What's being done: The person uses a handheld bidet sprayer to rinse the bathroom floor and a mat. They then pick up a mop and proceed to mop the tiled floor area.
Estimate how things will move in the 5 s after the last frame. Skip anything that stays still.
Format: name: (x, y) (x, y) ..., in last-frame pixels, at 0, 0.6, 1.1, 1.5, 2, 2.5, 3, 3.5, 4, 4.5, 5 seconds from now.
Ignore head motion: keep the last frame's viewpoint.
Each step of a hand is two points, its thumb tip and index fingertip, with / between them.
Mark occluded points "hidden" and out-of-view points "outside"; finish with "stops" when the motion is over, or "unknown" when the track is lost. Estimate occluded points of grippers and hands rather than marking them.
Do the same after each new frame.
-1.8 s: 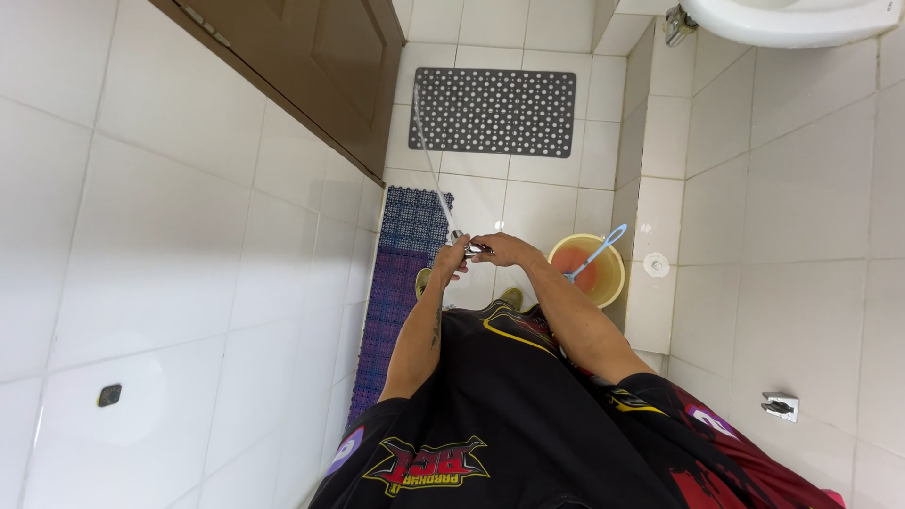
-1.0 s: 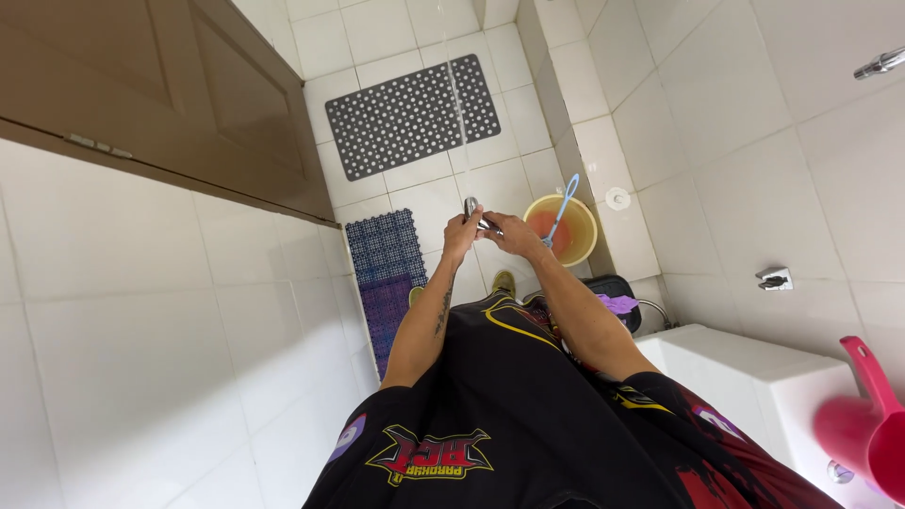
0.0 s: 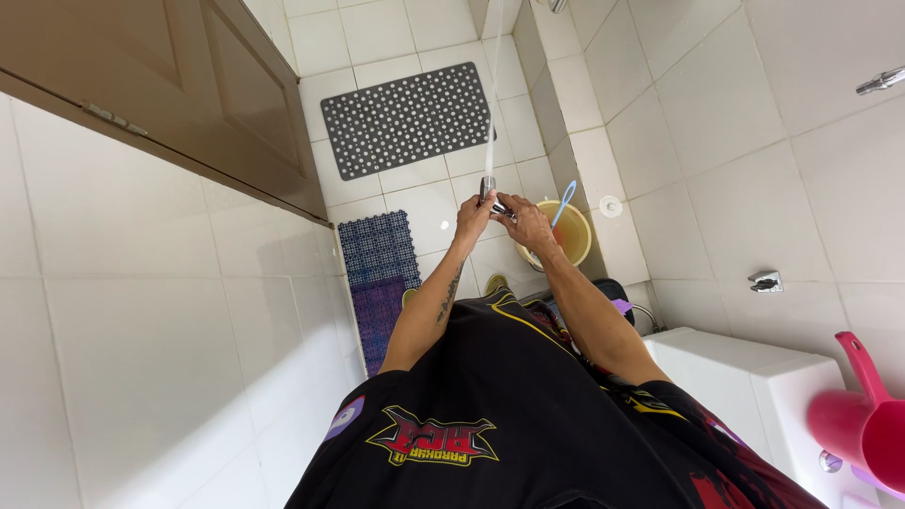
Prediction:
chrome handheld bidet sprayer: (492, 199) (487, 188) (485, 186) (464, 201) (470, 211) (456, 229) (456, 239) (456, 240) (457, 233) (458, 243) (469, 232)
left hand: (494, 189)/(494, 208) (489, 178)/(491, 193) (490, 177)/(489, 191) (465, 196)/(464, 200) (474, 206)/(468, 216) (457, 226)/(454, 224) (459, 235)/(458, 241) (458, 236)/(458, 244) (459, 229)/(457, 230) (460, 238)/(458, 248) (473, 226)/(468, 238)
right hand: (493, 216)/(498, 194) (494, 204)/(494, 180) (496, 201)/(493, 176) (478, 213)/(469, 191) (483, 223)/(476, 200) (470, 241)/(461, 221) (470, 249)/(460, 230) (469, 251)/(460, 231) (469, 245)/(461, 223) (469, 255)/(463, 234) (477, 245)/(475, 223)

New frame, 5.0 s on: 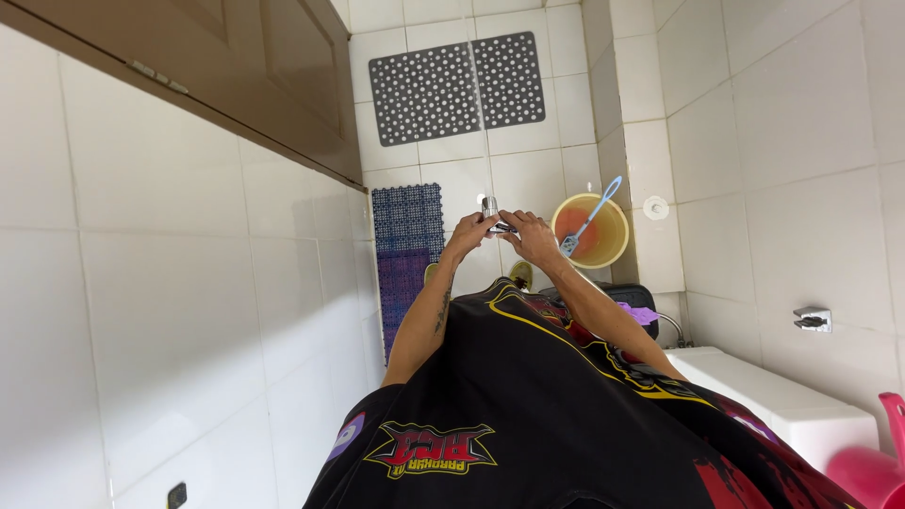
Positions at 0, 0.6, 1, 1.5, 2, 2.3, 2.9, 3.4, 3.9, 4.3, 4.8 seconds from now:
chrome handheld bidet sprayer: (493, 219) (477, 233) (495, 232) (480, 234) (482, 230) (494, 223) (507, 224) (479, 233) (496, 231) (507, 232) (500, 222)
left hand: (498, 214)/(493, 225) (481, 230)/(477, 234) (499, 229)/(493, 238) (484, 233)/(481, 238) (487, 234)/(482, 233) (501, 223)/(494, 228) (515, 221)/(505, 229) (486, 225)/(480, 238) (504, 223)/(496, 235) (514, 223)/(504, 240) (507, 221)/(499, 220)
right hand: (500, 235)/(501, 211) (486, 248)/(482, 225) (496, 251)/(499, 230) (488, 248)/(485, 227) (493, 243)/(488, 223) (503, 238)/(501, 218) (513, 238)/(514, 216) (487, 247)/(486, 227) (504, 245)/(504, 223) (514, 245)/(514, 226) (513, 238)/(507, 215)

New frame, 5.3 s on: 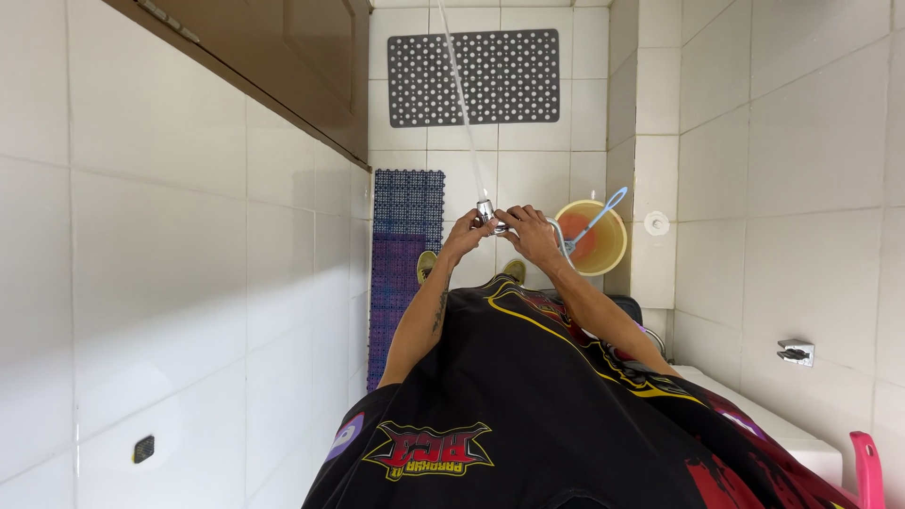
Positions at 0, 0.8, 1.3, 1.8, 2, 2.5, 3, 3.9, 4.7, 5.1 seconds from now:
chrome handheld bidet sprayer: (491, 219) (524, 221) (532, 207) (534, 158) (518, 162) (489, 191) (514, 201) (498, 226) (496, 245) (529, 240)
left hand: (499, 220)/(491, 218) (531, 222)/(523, 220) (538, 206)/(528, 205) (545, 157)/(525, 167) (528, 158)/(510, 172) (496, 195)/(485, 188) (520, 205)/(509, 202) (506, 221)/(495, 234) (499, 241)/(491, 249) (536, 236)/(520, 246)
right hand: (503, 235)/(498, 211) (532, 239)/(533, 215) (536, 224)/(541, 200) (536, 180)/(542, 156) (522, 183)/(527, 159) (501, 207)/(494, 182) (520, 220)/(520, 194) (504, 242)/(503, 220) (503, 262)/(499, 238) (531, 257)/(536, 233)

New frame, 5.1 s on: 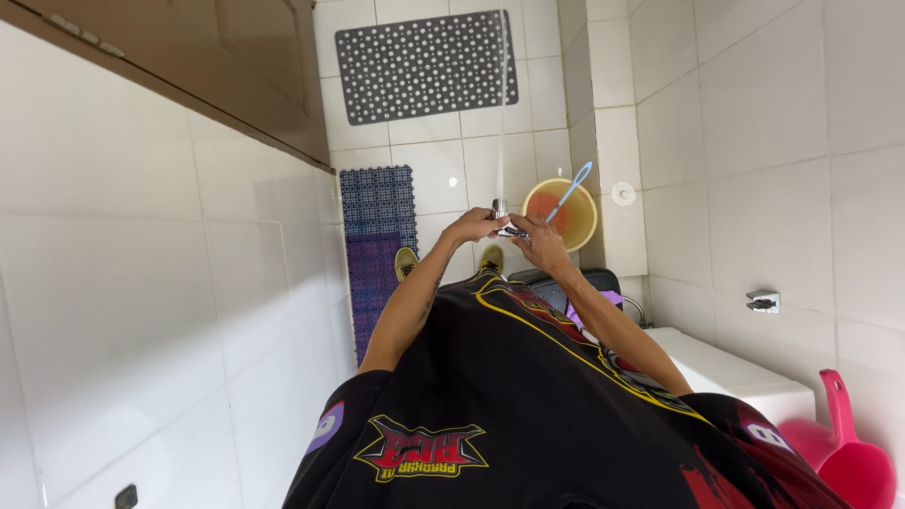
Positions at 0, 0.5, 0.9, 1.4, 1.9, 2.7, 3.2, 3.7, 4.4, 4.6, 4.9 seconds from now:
chrome handheld bidet sprayer: (505, 223) (469, 237) (499, 229) (497, 244) (512, 249) (512, 254) (478, 278) (452, 302) (472, 301) (478, 293) (458, 300)
left hand: (511, 219)/(497, 230) (473, 232)/(464, 242) (503, 225)/(495, 235) (501, 241)/(495, 255) (516, 241)/(508, 255) (513, 246)/(508, 261) (480, 272)/(479, 283) (455, 294)/(453, 304) (474, 296)/(468, 289) (479, 286)/(472, 279) (455, 290)/(455, 303)
right hand: (509, 240)/(511, 215) (481, 250)/(470, 227) (503, 245)/(504, 223) (508, 258)/(503, 236) (513, 265)/(519, 247) (509, 270)/(516, 254) (485, 292)/(483, 271) (448, 318)/(459, 301) (465, 323)/(474, 301) (469, 313)/(479, 291) (461, 313)/(455, 292)

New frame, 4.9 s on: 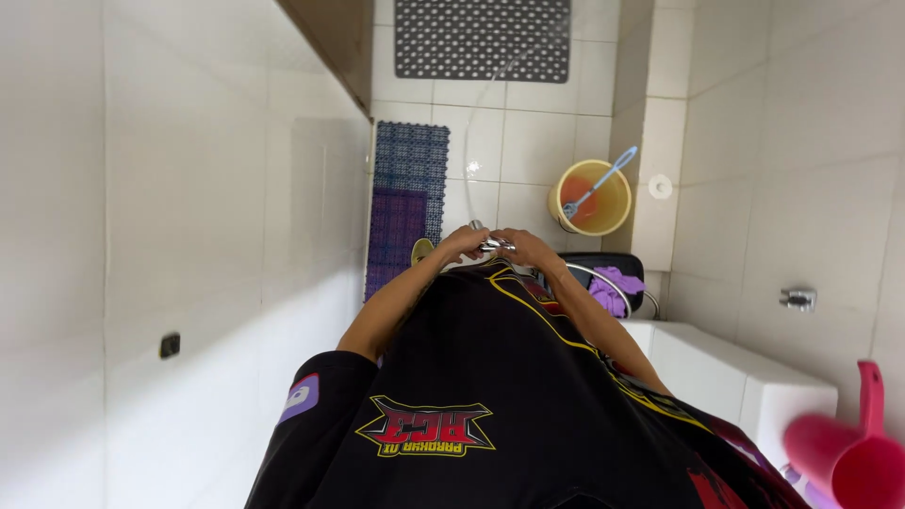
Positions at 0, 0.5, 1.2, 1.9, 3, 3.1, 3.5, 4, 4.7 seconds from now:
chrome handheld bidet sprayer: (489, 242) (484, 238) (462, 244) (455, 268) (472, 295) (466, 296) (450, 283) (485, 267) (543, 238)
left hand: (488, 232)/(484, 248) (483, 231)/(482, 244) (462, 238)/(465, 253) (458, 260)/(449, 269) (465, 296)/(458, 302) (465, 294)/(462, 301) (452, 278)/(450, 288) (487, 264)/(479, 271) (544, 233)/(534, 239)
right hand: (494, 251)/(489, 232) (489, 253)/(489, 234) (469, 258)/(468, 239) (457, 277)/(458, 258) (465, 311)/(474, 296) (463, 308)/(469, 293) (449, 297)/(454, 279) (483, 281)/(491, 261) (544, 250)/(555, 232)

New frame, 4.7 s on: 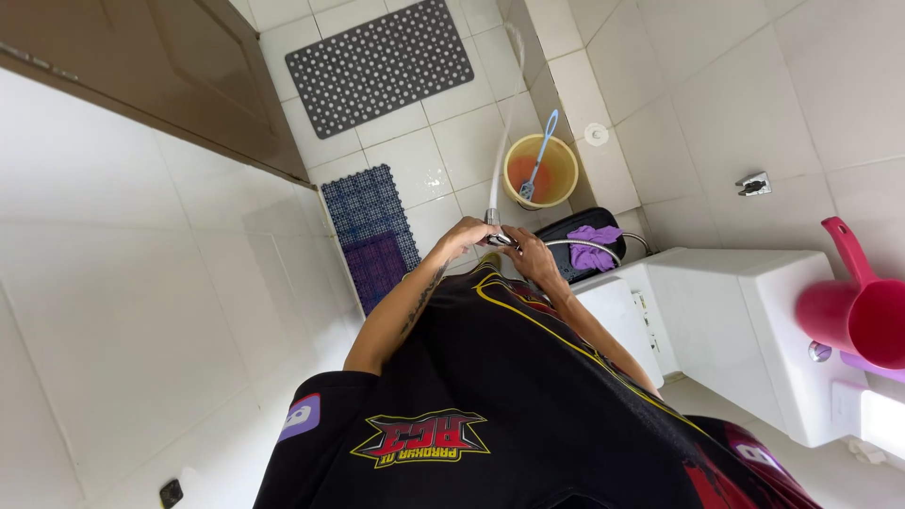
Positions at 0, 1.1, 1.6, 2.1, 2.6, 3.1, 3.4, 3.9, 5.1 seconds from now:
chrome handheld bidet sprayer: (498, 235) (492, 233) (462, 259) (451, 257) (456, 258) (434, 273) (450, 250) (446, 229) (452, 222)
left hand: (498, 230)/(493, 238) (491, 228)/(489, 240) (459, 251)/(458, 264) (451, 252)/(449, 259) (458, 256)/(451, 258) (436, 269)/(435, 273) (452, 246)/(447, 250) (448, 221)/(441, 235) (452, 209)/(448, 224)
right hand: (500, 247)/(504, 225) (500, 245)/(488, 223) (470, 269)/(456, 251) (458, 270)/(449, 248) (453, 276)/(457, 251) (441, 289)/(433, 266) (450, 268)/(449, 241) (457, 243)/(447, 223) (467, 232)/(455, 214)

